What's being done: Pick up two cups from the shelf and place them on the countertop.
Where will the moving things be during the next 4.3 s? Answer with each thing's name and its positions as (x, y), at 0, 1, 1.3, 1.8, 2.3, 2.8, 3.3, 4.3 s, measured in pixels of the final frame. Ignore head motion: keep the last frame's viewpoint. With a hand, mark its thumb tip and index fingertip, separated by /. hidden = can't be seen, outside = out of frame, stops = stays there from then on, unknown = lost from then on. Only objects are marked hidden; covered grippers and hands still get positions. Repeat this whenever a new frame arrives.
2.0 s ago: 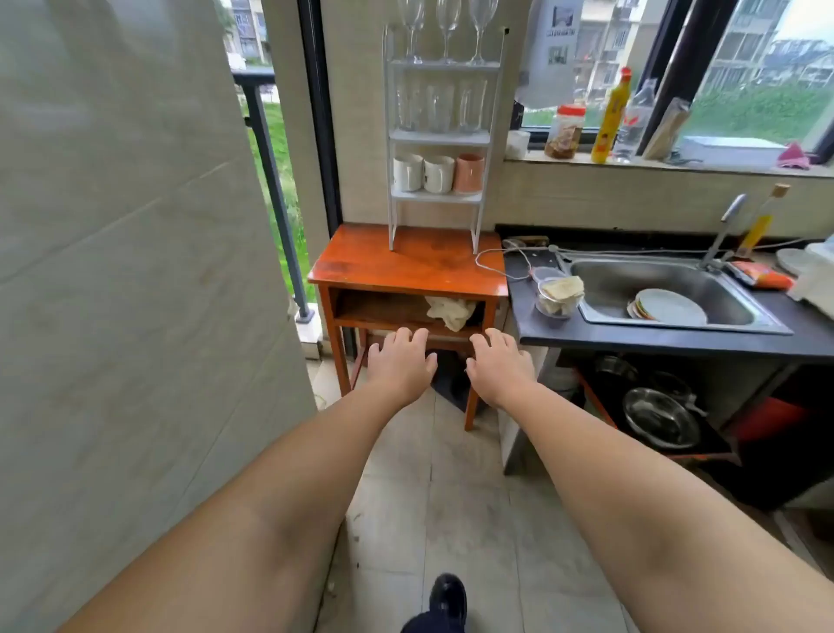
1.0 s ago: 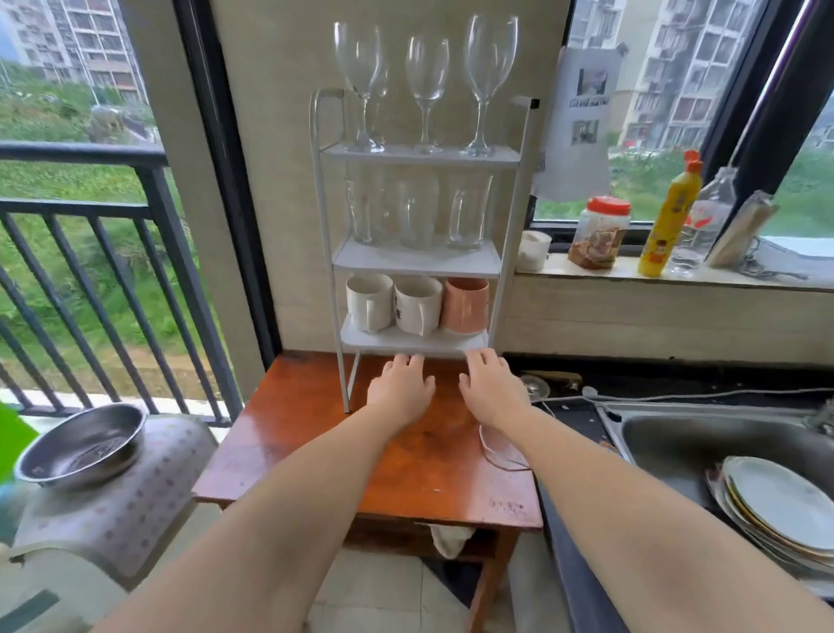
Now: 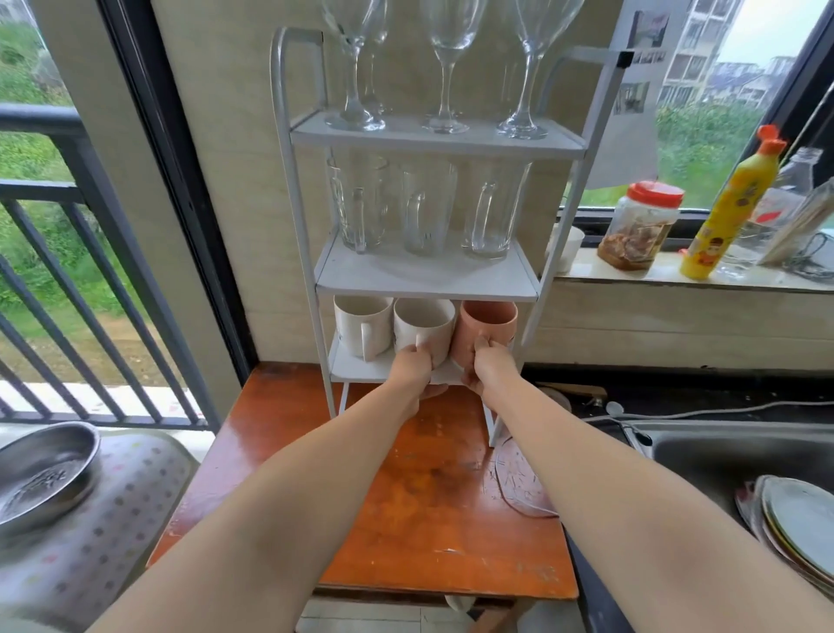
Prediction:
white ceramic mug: (424, 328) (520, 530) outside outside hidden hidden hidden hidden
pink ceramic mug: (485, 330) (657, 586) outside hidden hidden hidden hidden hidden
left hand: (423, 343)/(429, 352) (518, 547)/(516, 539) outside outside unknown
right hand: (480, 335)/(467, 349) (641, 567)/(639, 612) outside unknown

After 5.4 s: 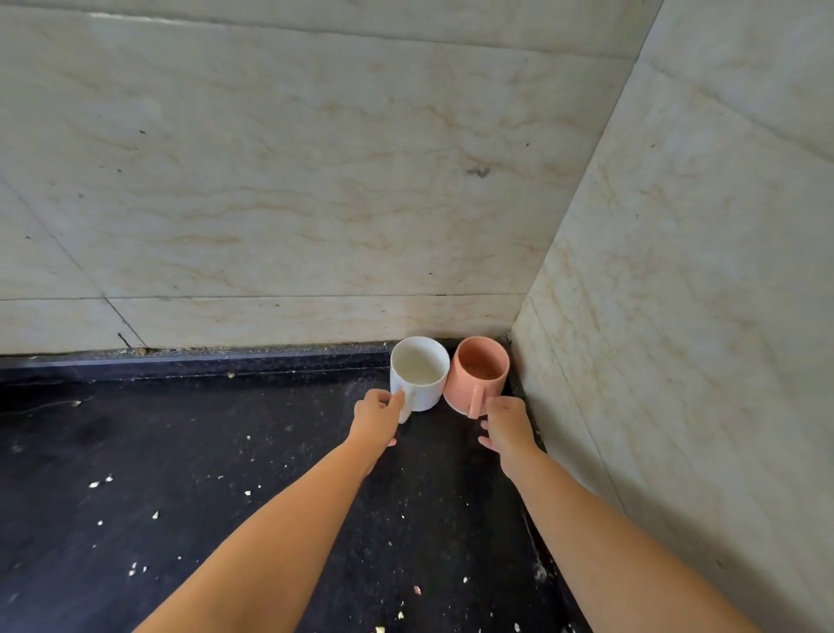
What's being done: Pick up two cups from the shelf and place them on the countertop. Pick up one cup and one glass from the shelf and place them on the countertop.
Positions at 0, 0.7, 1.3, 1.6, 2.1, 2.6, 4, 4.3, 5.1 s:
left hand: (399, 388)/(391, 393) (157, 541)/(149, 487) unknown
right hand: (489, 396)/(489, 398) (265, 493)/(254, 442) unknown

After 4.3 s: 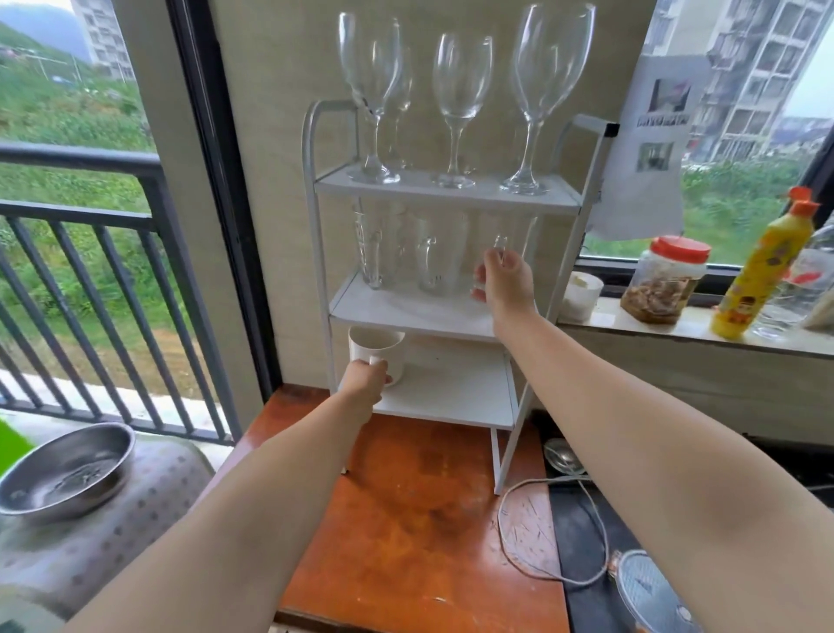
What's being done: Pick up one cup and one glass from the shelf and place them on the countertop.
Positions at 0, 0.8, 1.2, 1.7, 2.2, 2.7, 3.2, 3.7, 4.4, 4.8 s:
white ceramic mug: (377, 352) (364, 388) (320, 533) outside outside hidden hidden hidden hidden hidden
tall smooth glass mug: (509, 248) (464, 305) (435, 550) outside hidden hidden hidden hidden hidden hidden
left hand: (380, 365)/(382, 372) (352, 389)/(360, 388) (305, 543)/(315, 522) outside unknown
right hand: (489, 257)/(479, 263) (471, 270)/(454, 292) (476, 460)/(449, 516) outside unknown

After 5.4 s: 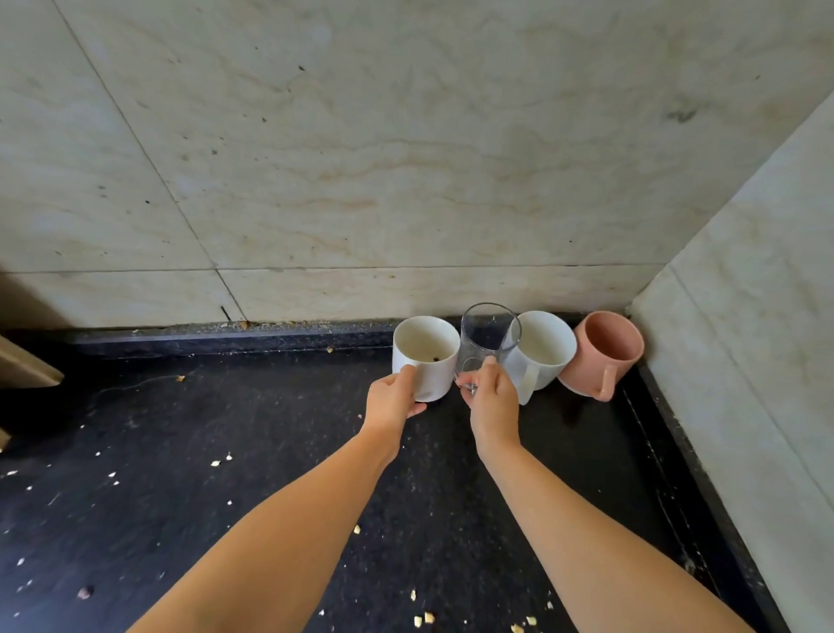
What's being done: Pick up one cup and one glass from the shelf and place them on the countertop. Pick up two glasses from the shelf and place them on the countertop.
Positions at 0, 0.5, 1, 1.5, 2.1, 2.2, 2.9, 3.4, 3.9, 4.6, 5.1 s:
left hand: (410, 371)/(421, 377) (416, 373)/(420, 392) (399, 409)/(395, 382) (223, 553)/(215, 503) outside unknown
right hand: (489, 360)/(460, 375) (488, 351)/(463, 372) (471, 423)/(471, 384) (367, 527)/(352, 471) outside outside unknown

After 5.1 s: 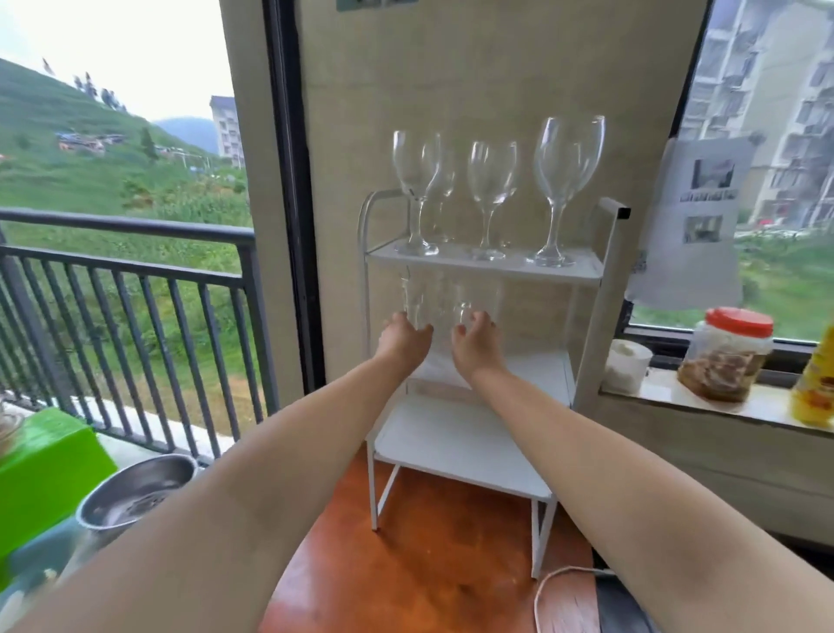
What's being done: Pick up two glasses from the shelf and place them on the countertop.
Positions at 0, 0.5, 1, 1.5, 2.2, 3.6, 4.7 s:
patterned glass mug: (417, 300) (421, 305) (406, 324) (351, 513) hidden hidden hidden
ribbed glass mug: (474, 307) (481, 310) (487, 334) (469, 557) hidden hidden hidden
left hand: (426, 325)/(403, 314) (430, 303)/(436, 314) (414, 324)/(424, 334) (366, 493)/(368, 527) unknown
right hand: (461, 326)/(471, 317) (477, 302)/(461, 317) (491, 328)/(488, 344) (494, 533)/(478, 607) unknown

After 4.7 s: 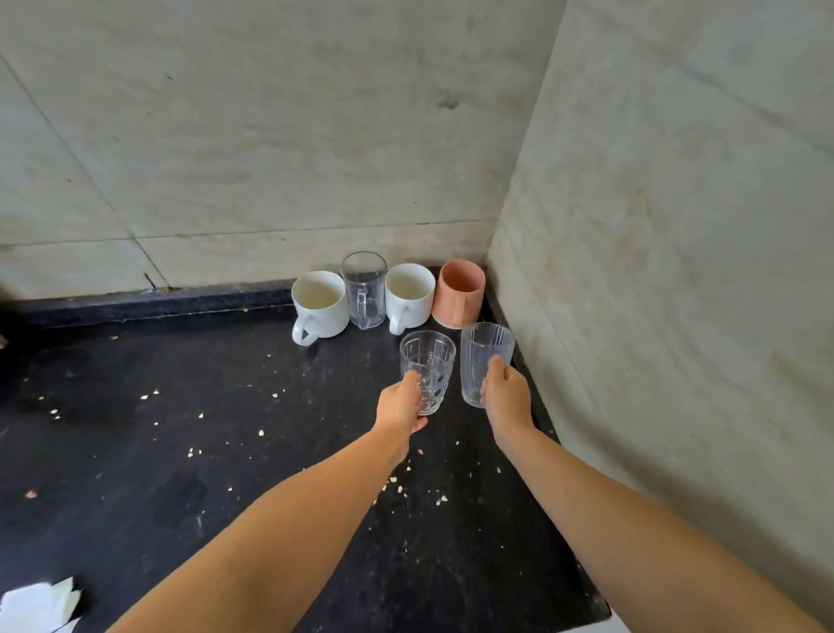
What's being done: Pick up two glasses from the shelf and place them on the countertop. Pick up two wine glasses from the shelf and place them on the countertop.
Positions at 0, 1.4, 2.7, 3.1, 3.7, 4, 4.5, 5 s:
patterned glass mug: (427, 369) (438, 321) (443, 378) hidden hidden hidden hidden hidden
ribbed glass mug: (486, 362) (485, 320) (501, 375) hidden hidden hidden hidden hidden
left hand: (418, 374)/(433, 387) (424, 339)/(429, 347) (145, 576)/(124, 534) outside unknown
right hand: (494, 358)/(483, 380) (490, 337)/(481, 351) (249, 493)/(221, 449) outside unknown

